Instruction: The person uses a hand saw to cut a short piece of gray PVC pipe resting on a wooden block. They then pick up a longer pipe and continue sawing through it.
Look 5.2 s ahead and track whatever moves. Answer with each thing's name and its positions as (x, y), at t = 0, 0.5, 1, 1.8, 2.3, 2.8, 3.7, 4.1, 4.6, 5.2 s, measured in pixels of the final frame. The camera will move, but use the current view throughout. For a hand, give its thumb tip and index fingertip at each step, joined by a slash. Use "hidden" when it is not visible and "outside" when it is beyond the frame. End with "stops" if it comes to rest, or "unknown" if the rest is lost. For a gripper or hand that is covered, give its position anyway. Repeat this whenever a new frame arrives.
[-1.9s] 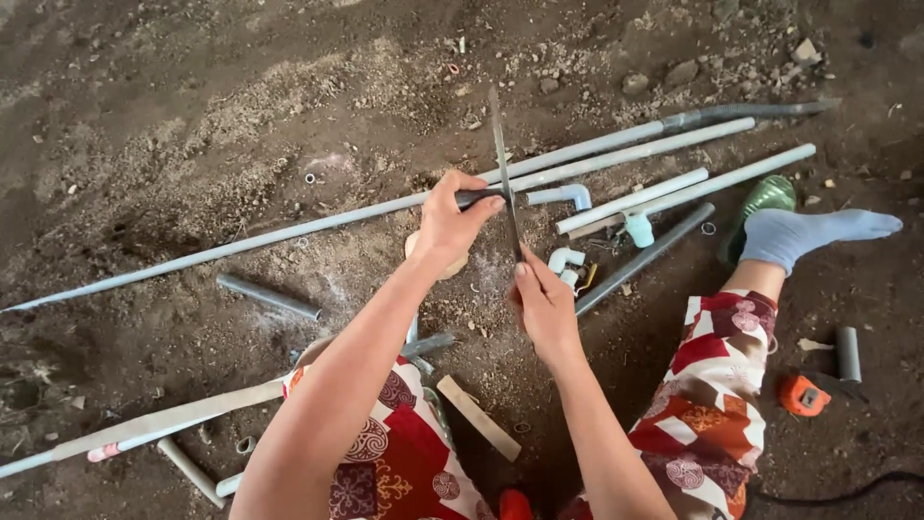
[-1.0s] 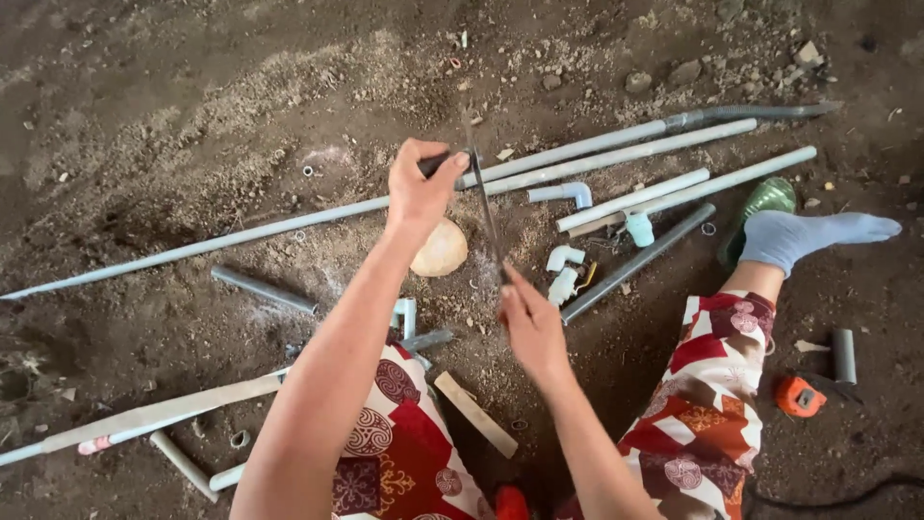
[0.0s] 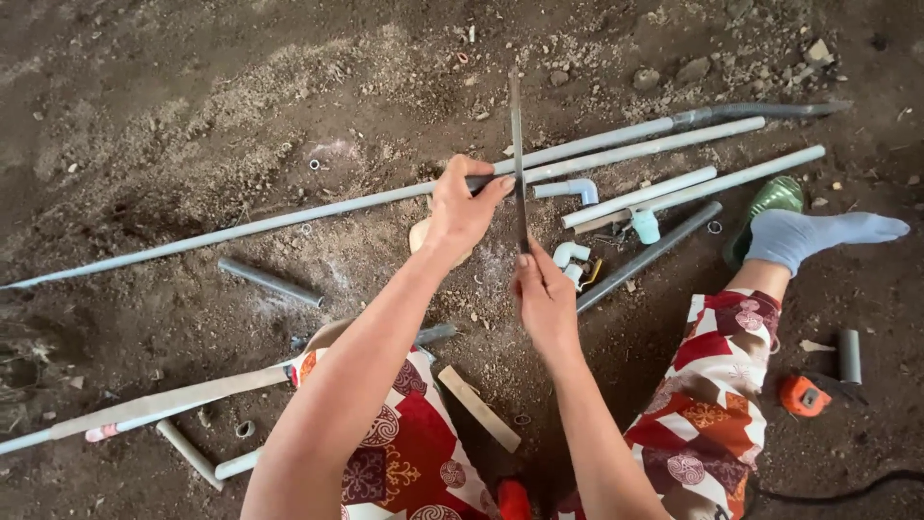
thin hand saw blade: (518, 173) (518, 163) (512, 155) (455, 238) (466, 264) (464, 254) (460, 246) (459, 249) (450, 235) (449, 233)
short dark gray PVC pipe piece: (485, 182) (490, 190) (481, 169) (447, 254) stops
left hand: (509, 180)/(489, 175) (510, 184)/(492, 180) (496, 176)/(480, 165) (456, 263)/(446, 249) (452, 260)/(442, 252) (447, 254)/(441, 251) stops
right hand: (528, 260)/(524, 239) (528, 249)/(525, 228) (529, 249)/(525, 223) (481, 275)/(481, 273) (492, 305)/(492, 299) (481, 288)/(483, 282) (474, 278)/(477, 273) (478, 286)/(480, 278) (467, 267)/(467, 260) (467, 265)/(468, 259)

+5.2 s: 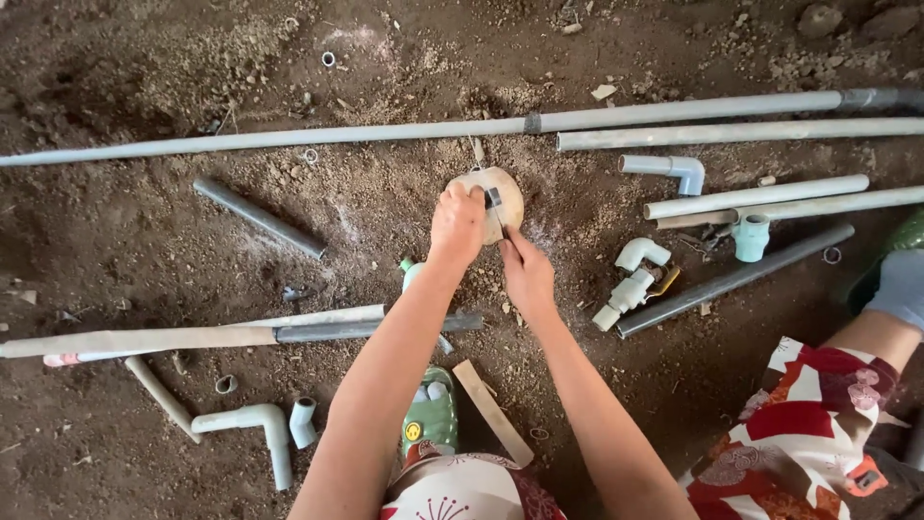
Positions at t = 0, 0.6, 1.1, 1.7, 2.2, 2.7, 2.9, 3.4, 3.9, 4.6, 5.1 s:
thin hand saw blade: (489, 194) (490, 192) (492, 194) (500, 203) (509, 238) (506, 221) (512, 247) (493, 194) (504, 224) (511, 250) (506, 238)
right hand: (507, 246)/(508, 231) (510, 244)/(509, 230) (510, 247)/(512, 234) (520, 252)/(520, 240) (525, 291)/(527, 276) (522, 274)/(523, 261) (532, 303)/(533, 288) (506, 240)/(506, 227) (521, 274)/(524, 260) (525, 303)/(527, 287) (525, 299)/(529, 281)

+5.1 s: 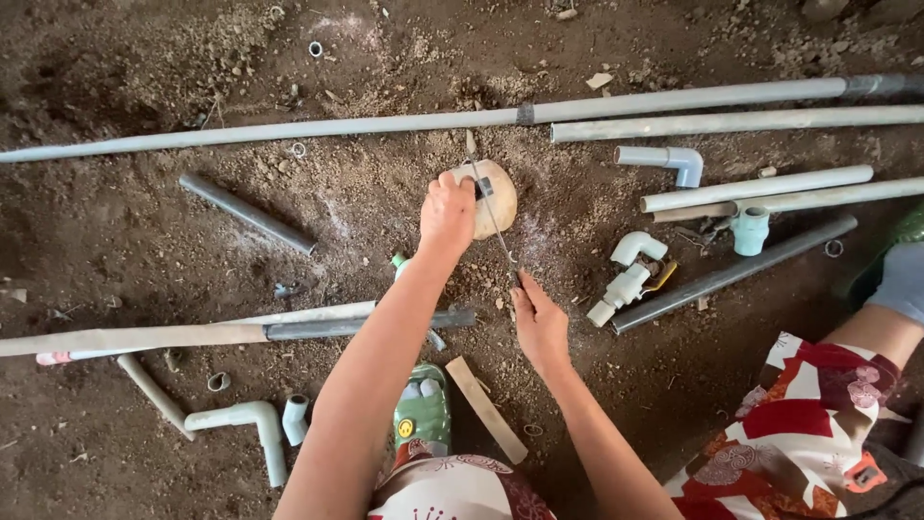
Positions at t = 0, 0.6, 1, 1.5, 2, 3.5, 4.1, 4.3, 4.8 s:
thin hand saw blade: (497, 228) (494, 205) (483, 176) (501, 233) (501, 218) (495, 209) (496, 208) (486, 182) (490, 190)
right hand: (515, 291)/(521, 272) (508, 258)/(512, 245) (498, 234)/(500, 218) (522, 278)/(506, 290) (526, 283)/(522, 267) (515, 263)/(514, 249) (516, 266)/(516, 251) (507, 242)/(509, 228) (508, 247)/(510, 233)

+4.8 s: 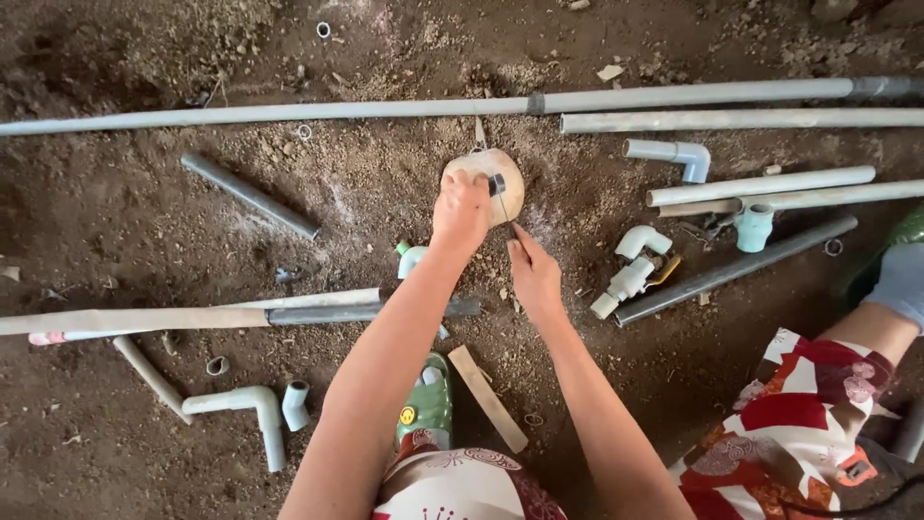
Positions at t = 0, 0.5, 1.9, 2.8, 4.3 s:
thin hand saw blade: (498, 188) (497, 193) (498, 192) (507, 222) (504, 212)
right hand: (515, 246)/(516, 231) (518, 252)/(518, 237) (513, 243)/(513, 224) (522, 276)/(526, 256) (519, 272)/(524, 251)

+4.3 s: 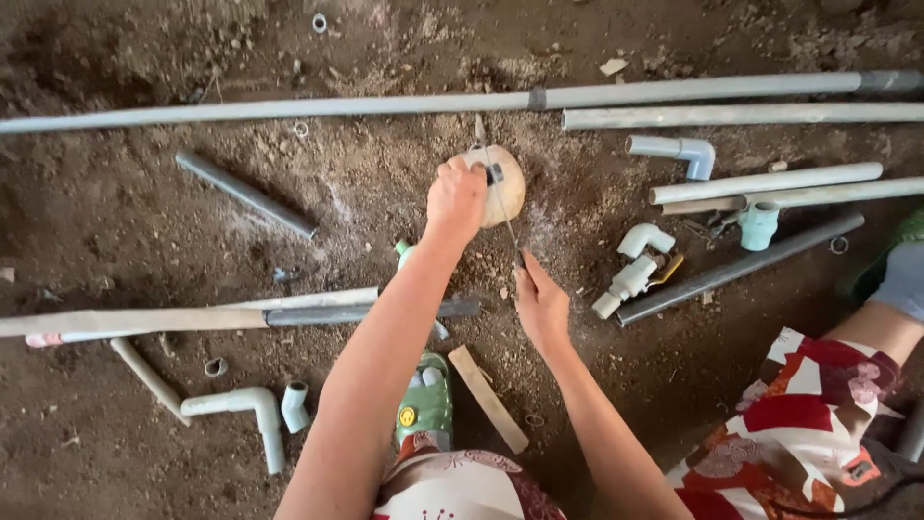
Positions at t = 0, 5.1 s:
thin hand saw blade: (504, 209) (574, 250)
short dark gray PVC pipe piece: (479, 178) (353, 144)
left hand: (475, 172)/(469, 175) outside
right hand: (519, 271)/(524, 250) (587, 319)/(584, 301)

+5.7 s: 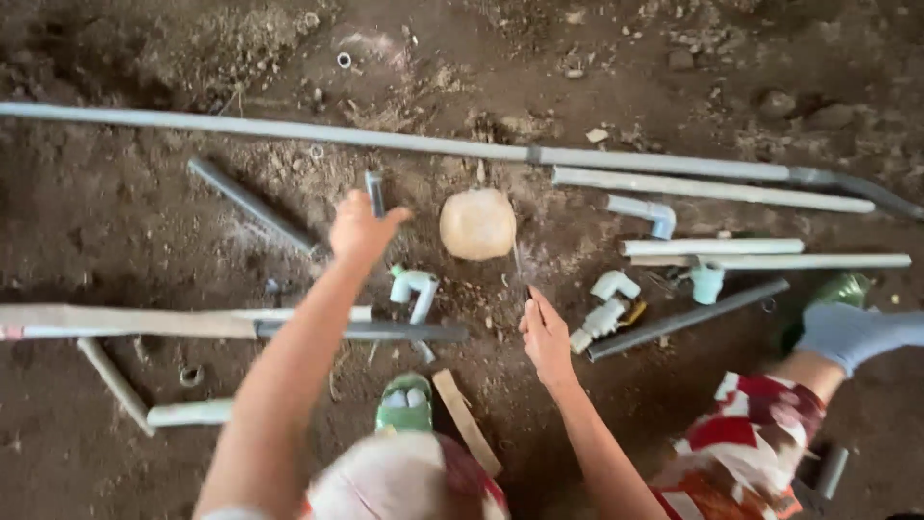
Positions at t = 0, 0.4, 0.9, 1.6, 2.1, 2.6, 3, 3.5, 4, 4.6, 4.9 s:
thin hand saw blade: (518, 260) (506, 242) (501, 251) (498, 256) (492, 237) (496, 253) (487, 218) (499, 265) (501, 212) (512, 255) (502, 251)
short dark gray PVC pipe piece: (375, 194) (403, 205) (473, 228) (472, 227) (471, 226) (472, 228) (472, 226) (473, 227) (469, 232) (480, 235) (461, 223)
left hand: (403, 210)/(365, 205) (408, 216)/(393, 203) (463, 242)/(462, 228) (468, 243)/(464, 224) (469, 241)/(465, 221) (471, 241)/(468, 225) (473, 244)/(467, 224) (469, 244)/(466, 226) (464, 240)/(456, 223) (470, 247)/(463, 226) (446, 225)/(433, 213)
right hand: (533, 302)/(529, 293) (525, 300)/(524, 290) (525, 318)/(522, 305) (523, 320)/(519, 307) (510, 291)/(509, 281) (516, 312)/(517, 298) (499, 263)/(502, 251) (517, 324)/(517, 311) (518, 277)/(510, 273) (528, 306)/(526, 292) (522, 302)/(517, 290)

